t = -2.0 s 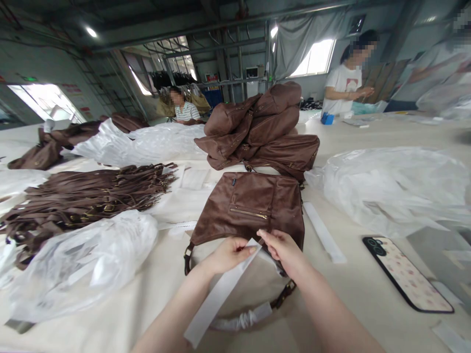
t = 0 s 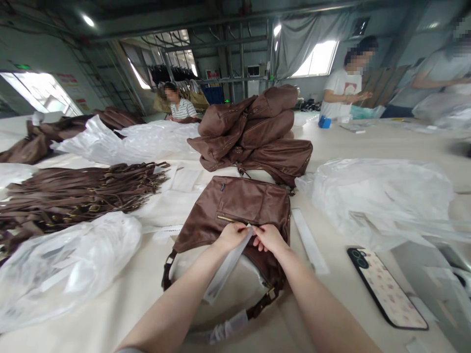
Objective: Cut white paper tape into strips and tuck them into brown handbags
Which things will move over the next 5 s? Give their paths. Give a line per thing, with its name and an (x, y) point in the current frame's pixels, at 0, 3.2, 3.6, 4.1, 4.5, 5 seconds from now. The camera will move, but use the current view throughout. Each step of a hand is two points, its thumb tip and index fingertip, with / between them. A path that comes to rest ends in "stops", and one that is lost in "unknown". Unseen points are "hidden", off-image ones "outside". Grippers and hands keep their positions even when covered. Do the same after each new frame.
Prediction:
white paper strip: (227, 267) (224, 279) (225, 280) (223, 285) (231, 290) (243, 280)
left hand: (251, 227)/(250, 236) (254, 235)/(249, 246) (248, 245)/(248, 250) (247, 235)/(244, 252) (249, 236)/(249, 256) (245, 254)/(250, 246)
right hand: (250, 226)/(251, 236) (360, 270)/(358, 276) (244, 239)/(251, 244) (247, 247)/(247, 250) (248, 246)/(249, 250) (251, 228)/(255, 255)

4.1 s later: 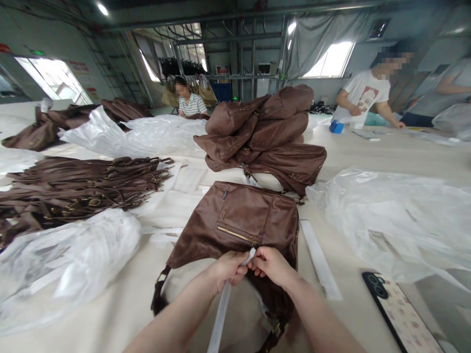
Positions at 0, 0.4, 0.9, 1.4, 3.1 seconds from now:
brown leather handbag: (241, 224) (241, 224) (241, 224) (241, 224) (192, 199)
white paper strip: (224, 304) (232, 311) (246, 301) (232, 319) hidden
left hand: (253, 249)/(248, 267) (254, 250)/(254, 273) (249, 270)/(254, 260) (253, 261)/(251, 270) (247, 224)/(250, 210)
right hand: (251, 261)/(251, 264) (252, 260)/(254, 265) (258, 242)/(260, 273) (255, 262)/(257, 276) (293, 248)/(288, 249)

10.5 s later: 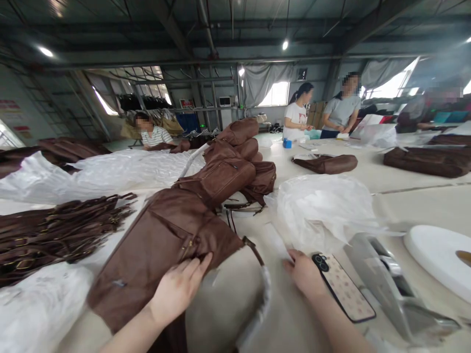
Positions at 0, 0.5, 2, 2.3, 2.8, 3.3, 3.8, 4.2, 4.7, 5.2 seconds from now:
brown leather handbag: (162, 255) (200, 275) (197, 266) (201, 257) (225, 263) stops
white paper strip: (280, 245) (278, 244) outside (137, 334) (165, 302) outside outside outside outside outside
left hand: (197, 272)/(210, 255) (209, 295)/(225, 288) (203, 296)/(198, 302) (149, 281)/(149, 287) (183, 260)/(181, 264) outside outside (203, 351)/outside (205, 330)/outside (217, 326)/outside
right hand: (288, 261)/(287, 257) (290, 255)/(289, 259) (265, 283)/(265, 272) (261, 275)/(262, 280) outside (220, 297)/(223, 292) (211, 311)/(213, 311) (204, 331)/(207, 333) (208, 313)/(216, 338) (234, 288)/(222, 285)

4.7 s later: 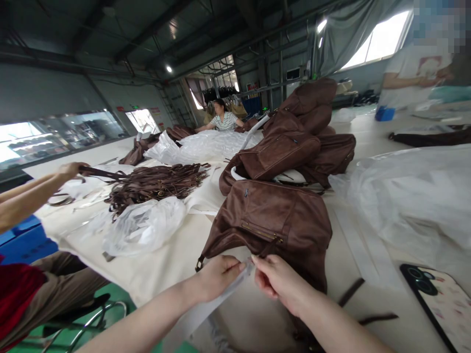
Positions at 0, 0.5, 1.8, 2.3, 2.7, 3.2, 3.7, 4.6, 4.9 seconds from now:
white paper strip: (206, 309) (224, 302) (229, 286) (241, 275) (244, 279) (249, 290) (270, 251) hidden hidden
left hand: (247, 265)/(231, 279) (257, 267)/(240, 283) (274, 252)/(259, 262) (274, 247)/(267, 256) (278, 242)/(271, 254) (274, 243)/(271, 258) (268, 256)/(273, 257) unknown
right hand: (250, 254)/(255, 276) (277, 249)/(265, 241) (282, 249)/(271, 244) (288, 248)/(279, 244) (288, 255)/(285, 258) (277, 245)/(276, 257) (273, 247)/(277, 257) (333, 271)/(327, 264) unknown

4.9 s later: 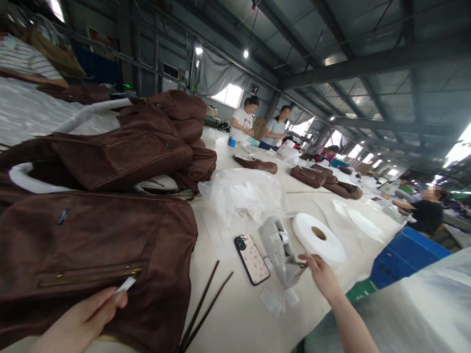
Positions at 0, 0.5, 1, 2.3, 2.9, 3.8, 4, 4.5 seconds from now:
right hand: (304, 252)/(298, 256) (306, 273)/(302, 279) (255, 269)/(252, 266) (121, 301)/(129, 318) (133, 282)/(138, 309) (138, 277)/(144, 307) (169, 256)/(175, 276) (177, 283)/(188, 271)

